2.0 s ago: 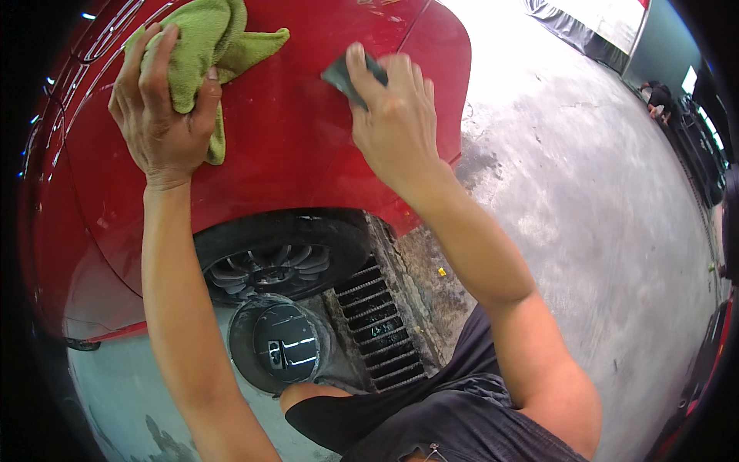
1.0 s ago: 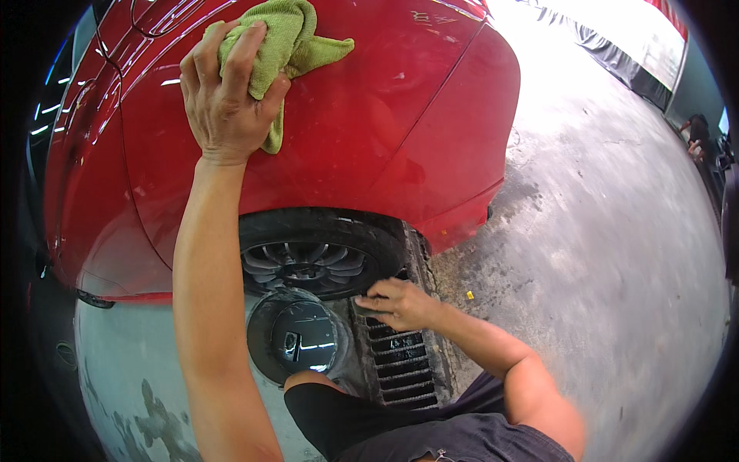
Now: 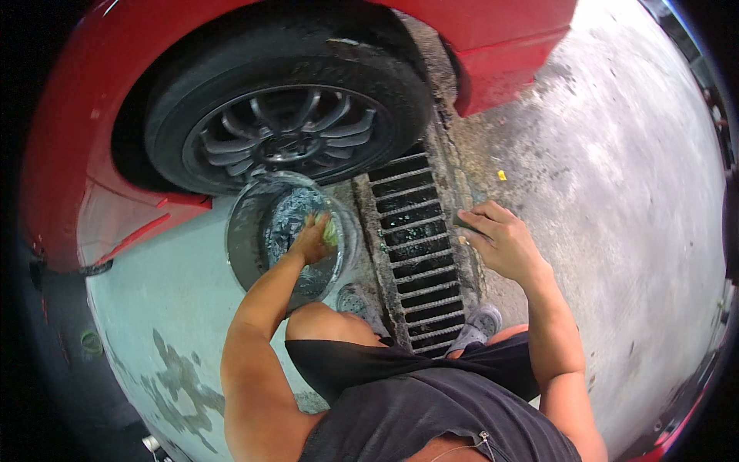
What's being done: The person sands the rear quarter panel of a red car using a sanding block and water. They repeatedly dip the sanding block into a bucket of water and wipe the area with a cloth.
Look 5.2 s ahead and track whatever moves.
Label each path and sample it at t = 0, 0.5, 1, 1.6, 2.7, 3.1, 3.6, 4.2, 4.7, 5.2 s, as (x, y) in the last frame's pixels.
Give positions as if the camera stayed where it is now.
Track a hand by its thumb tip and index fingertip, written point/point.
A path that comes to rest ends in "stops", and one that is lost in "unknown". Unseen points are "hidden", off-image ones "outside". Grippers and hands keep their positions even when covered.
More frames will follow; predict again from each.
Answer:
green microfiber cloth: (330, 234) (234, 151) hidden hidden (450, 192) (433, 194) (431, 202) (415, 207) (363, 247) (387, 271)
gray-green sandpaper sheet: (465, 224) (451, 203) (460, 194) (478, 203) (488, 205) (495, 184) (485, 172) (439, 195) (401, 208) (373, 222)
left hand: (329, 244)/(325, 214) (247, 182)/(195, 122) unknown
right hand: (468, 236)/(462, 216) (453, 213)/(447, 199) (461, 203)/(456, 187) (478, 213)/(474, 195) (495, 219)/(488, 203) (502, 194)/(502, 175) (490, 183)/(489, 171) (439, 204)/(430, 195) (404, 203)/(400, 184) (383, 206)/(370, 199)

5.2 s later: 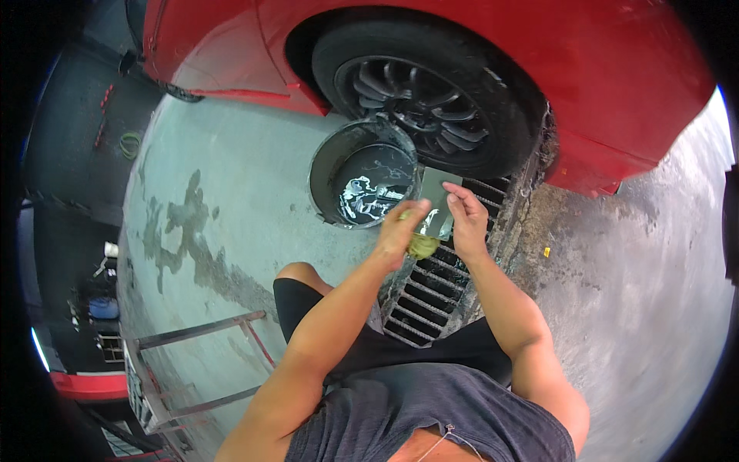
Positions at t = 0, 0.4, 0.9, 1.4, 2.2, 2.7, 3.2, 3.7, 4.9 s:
green microfiber cloth: (421, 243) (380, 186) (380, 212) (385, 221) (386, 212) (380, 202) (388, 196) (374, 207) (378, 214)
gray-green sandpaper sheet: (438, 202) (386, 175) (374, 183) (371, 193) hidden hidden (372, 170) (361, 166) (345, 167)
gray-green sandpaper sheet: hidden hidden hidden hidden (399, 163) (411, 156) (436, 187) (409, 161) (404, 183)
left hand: (425, 205)/(421, 203) (398, 193)/(397, 187) (405, 214)/(403, 211) (408, 225)/(407, 224) (409, 214)/(409, 213) (405, 204)/(404, 206) (379, 173)/(384, 173) (367, 181)/(380, 169) (377, 181)/(392, 191)
right hand: (452, 195)/(447, 185) (444, 180)/(447, 165) (412, 176)/(412, 165) (437, 205)/(435, 197) (402, 166)/(408, 127) (412, 149)/(414, 150) (442, 179)/(444, 174) (393, 165)/(403, 164) (406, 190)/(409, 172)

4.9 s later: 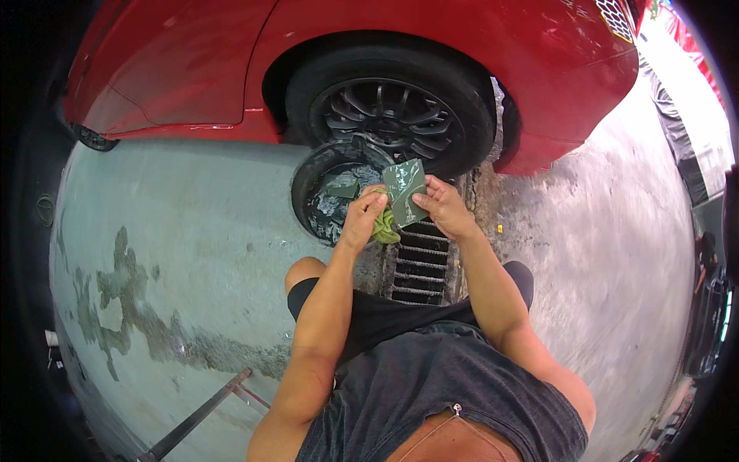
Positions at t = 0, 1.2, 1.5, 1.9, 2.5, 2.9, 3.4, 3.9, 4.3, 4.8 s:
green microfiber cloth: (385, 225) (402, 227) (408, 244) (396, 247) (394, 241) (392, 244) (382, 238) (400, 243) (403, 241) (401, 248)
gray-green sandpaper sheet: (406, 192) (426, 203) (413, 201) (419, 220) (422, 219) (421, 224) (410, 221) (429, 227) (431, 230) (429, 207)
left hand: (381, 194)/(391, 202) (400, 203)/(408, 208) (408, 220)/(414, 227) (401, 220)/(409, 224) (396, 213)/(413, 215) (398, 216)/(411, 218) (379, 203)/(396, 203) (401, 210)/(411, 214) (403, 213)/(409, 217) (395, 205)/(405, 227)
right hand: (413, 197)/(408, 182) (437, 200)/(438, 196) (418, 228)/(417, 216) (430, 218)/(428, 206) (434, 218)/(436, 212) (426, 225)/(428, 213) (417, 204)/(416, 207) (427, 220)/(424, 215) (431, 225)/(429, 219) (414, 233)/(425, 216)

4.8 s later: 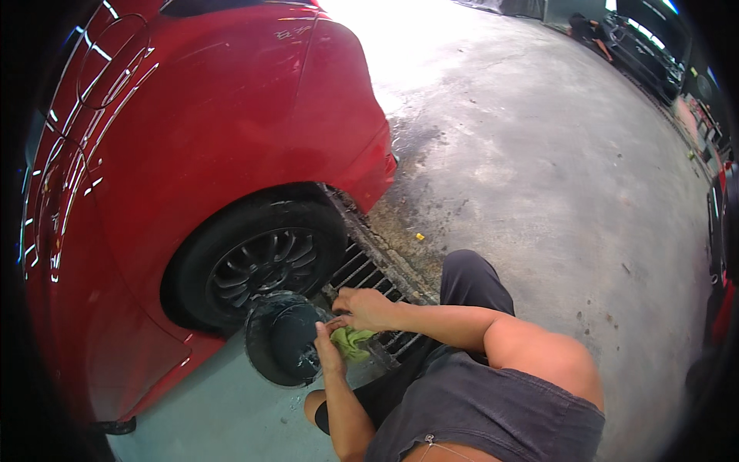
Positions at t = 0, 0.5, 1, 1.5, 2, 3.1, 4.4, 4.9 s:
green microfiber cloth: (352, 342) (345, 359) (320, 330) (320, 327) (322, 332) stops
gray-green sandpaper sheet: (337, 300) (353, 335) (357, 275) (361, 279) (326, 219) (357, 221) (276, 86) (276, 83)
left hand: (316, 323)/(341, 326) (330, 337)/(340, 331) (320, 334)/(307, 330) (332, 328)/(315, 330) stops
right hand: (343, 330)/(340, 310) (346, 339)/(344, 322) (347, 278)/(335, 265) (360, 284)/(365, 272) (331, 208)/(326, 195) (359, 205)/(334, 199) (281, 100)/(269, 72) (283, 101)/(271, 70)

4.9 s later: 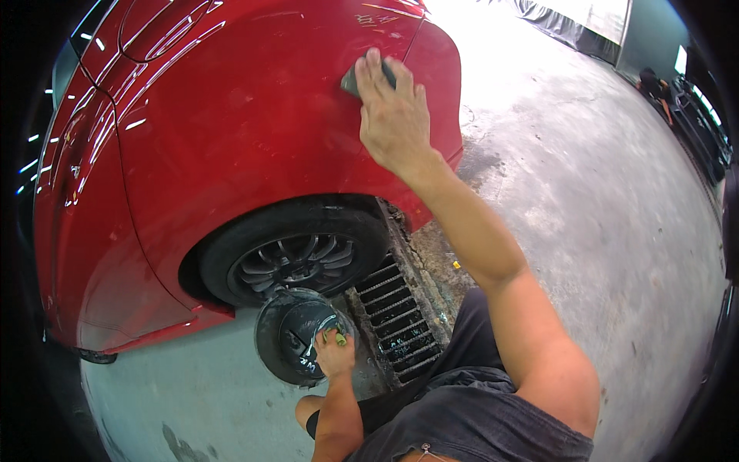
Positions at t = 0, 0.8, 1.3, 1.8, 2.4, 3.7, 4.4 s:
gray-green sandpaper sheet: (365, 79) (371, 83) (356, 68) (346, 66) (359, 77) (349, 70) (371, 67)
right hand: (368, 101)/(363, 62) (371, 103)/(370, 63) (357, 100)/(355, 60) (347, 98)/(344, 57) (364, 98)/(358, 56) (354, 98)/(350, 60) (369, 93)/(368, 55)

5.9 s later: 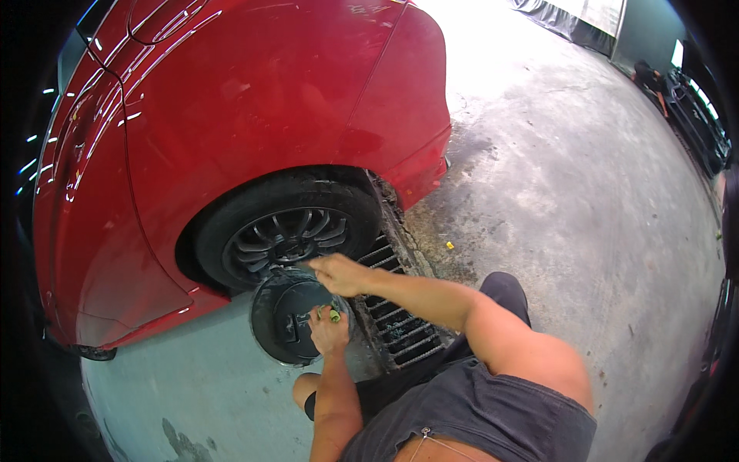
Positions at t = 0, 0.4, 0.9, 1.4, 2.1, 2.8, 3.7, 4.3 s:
gray-green sandpaper sheet: (307, 267) (304, 296) (304, 297) (317, 269) (278, 305) (414, 260) (505, 304) (519, 335)
left hand: (340, 315)/(329, 309) (350, 313)/(334, 309) (348, 314)/(334, 311) (357, 301)/(344, 302) (352, 314)/(336, 309) (343, 316)/(330, 311) stops
right hand: (317, 274)/(302, 261) (320, 312)/(304, 300) (317, 304)/(306, 299) (319, 267)/(313, 256) (275, 302)/(276, 291) (405, 252)/(399, 256) (492, 291)/(492, 295) (497, 339)/(502, 341)

